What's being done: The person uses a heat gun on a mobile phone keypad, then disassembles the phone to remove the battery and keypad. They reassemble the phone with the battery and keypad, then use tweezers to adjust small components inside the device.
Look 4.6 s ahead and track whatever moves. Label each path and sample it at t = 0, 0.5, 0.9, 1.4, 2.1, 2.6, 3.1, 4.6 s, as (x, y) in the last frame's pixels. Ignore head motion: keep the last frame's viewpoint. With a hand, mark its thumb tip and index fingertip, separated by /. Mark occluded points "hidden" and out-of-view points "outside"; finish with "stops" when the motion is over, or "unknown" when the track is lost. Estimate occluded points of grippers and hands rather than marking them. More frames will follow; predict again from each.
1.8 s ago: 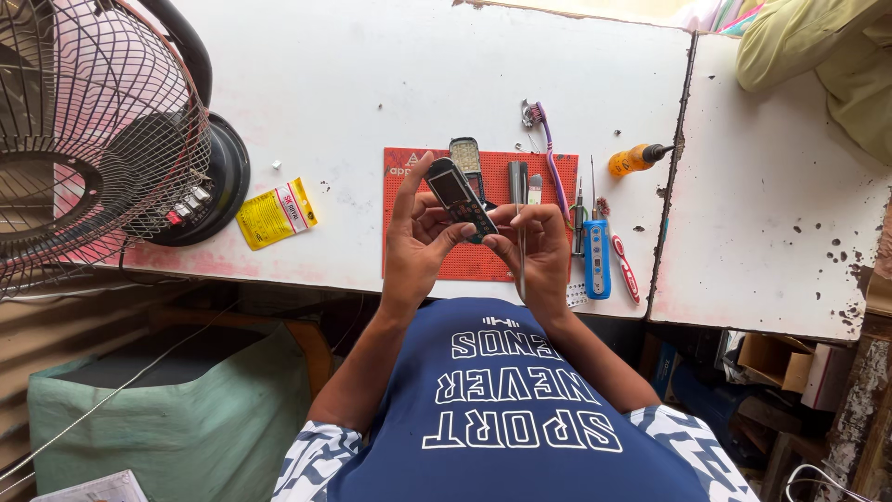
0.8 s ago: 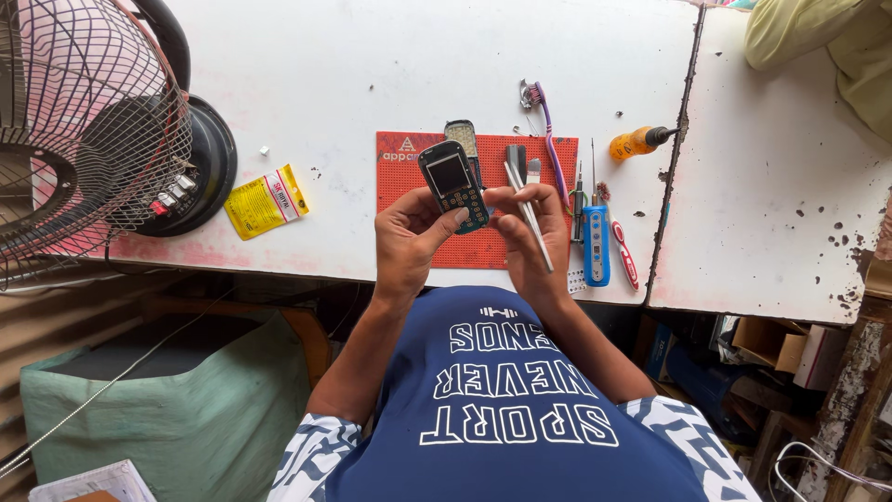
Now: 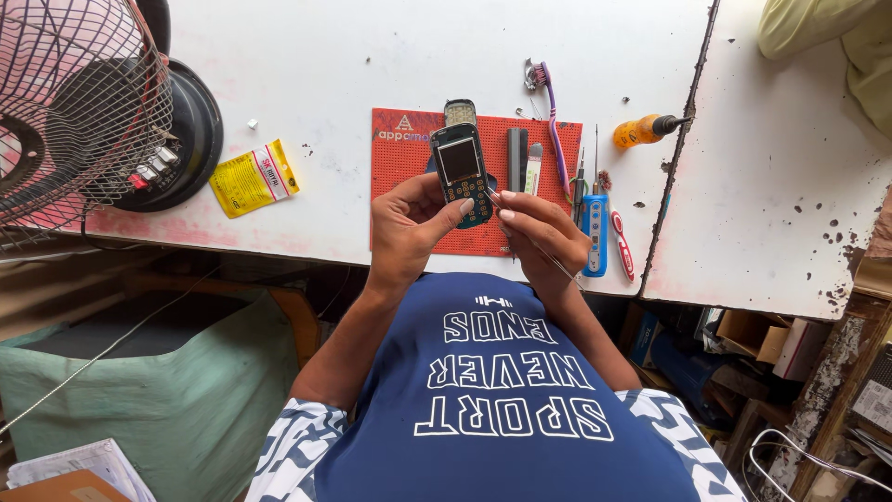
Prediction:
teal phone body with screen: (463, 174) (462, 175) (462, 176) (461, 176) (459, 176) hidden hidden (419, 161)
metal tweezers: (537, 240) (535, 241) (533, 240) (532, 240) (528, 239) (528, 239) (529, 239) (561, 169)
right hand: (499, 222)/(505, 211) (498, 221)/(500, 211) (496, 219)/(498, 209) (495, 219)/(497, 209) (493, 219)/(495, 209) (493, 220)/(494, 210) (492, 218)/(495, 210) (518, 198)/(524, 177)

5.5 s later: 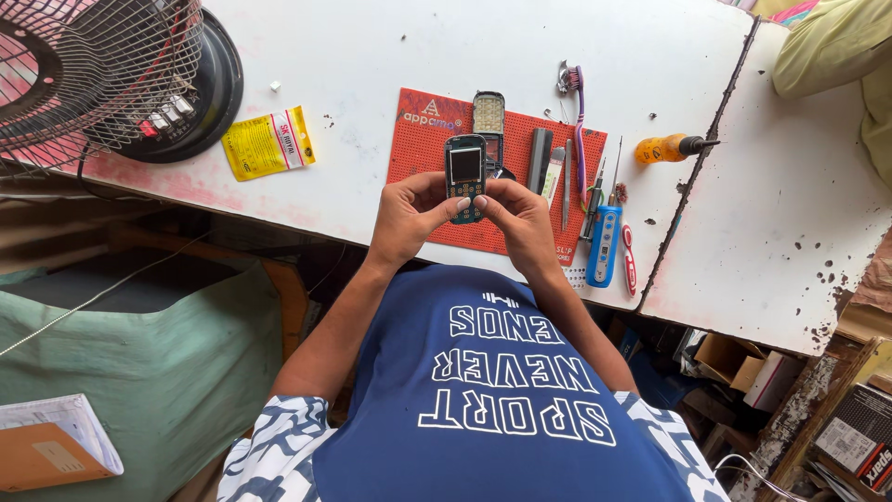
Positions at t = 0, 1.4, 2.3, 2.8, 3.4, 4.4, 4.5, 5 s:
teal phone body with screen: (466, 177) (456, 203) (460, 246) (448, 212) (406, 192) (414, 189) (413, 187) (437, 199)
white and yellow phone battery: hidden (475, 211) (477, 255) (474, 205) (483, 208) stops
left hand: (463, 203)/(464, 179) (466, 209)/(458, 151) (467, 250)/(456, 200) (451, 215)/(437, 163) (432, 208)/(423, 151) (424, 206)/(408, 155) (421, 207)/(405, 158) (401, 197)/(395, 191)
right hand: (479, 204)/(472, 193) (477, 238)/(478, 208) (480, 281)/(465, 237) (483, 233)/(475, 211) (585, 237)/(588, 224) (582, 259)/(585, 249) (563, 247)/(566, 236) (608, 196)/(608, 187)

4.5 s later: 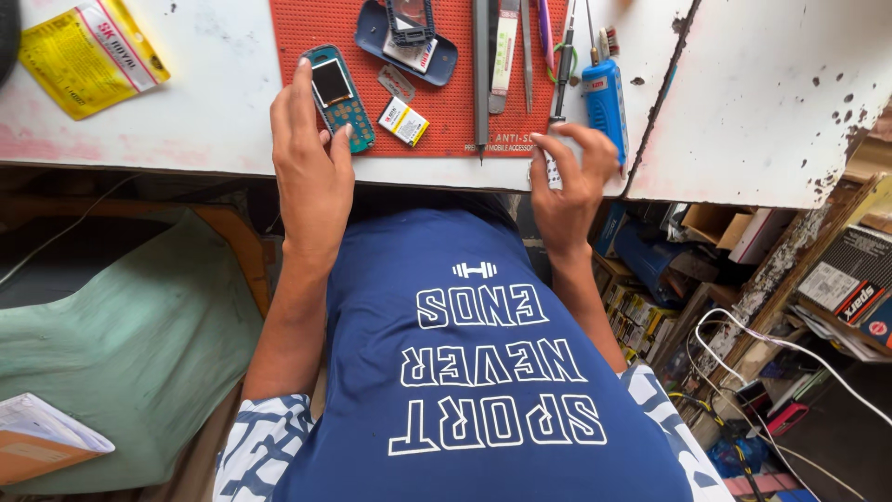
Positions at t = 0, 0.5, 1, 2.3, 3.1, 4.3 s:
teal phone body with screen: (339, 99) (376, 112) stops
metal tweezers: (527, 52) (527, 52) (527, 52) (562, 54) (561, 52) (558, 61)
left hand: (346, 128)/(305, 62) (318, 118)/(305, 111) (319, 107)/(302, 93) (347, 104)/(334, 91) stops
right hand: (535, 152)/(538, 139) (588, 78)/(586, 65) (565, 94)/(579, 58) (529, 88)/(551, 74) (529, 86)/(549, 72) (525, 90)/(544, 81)

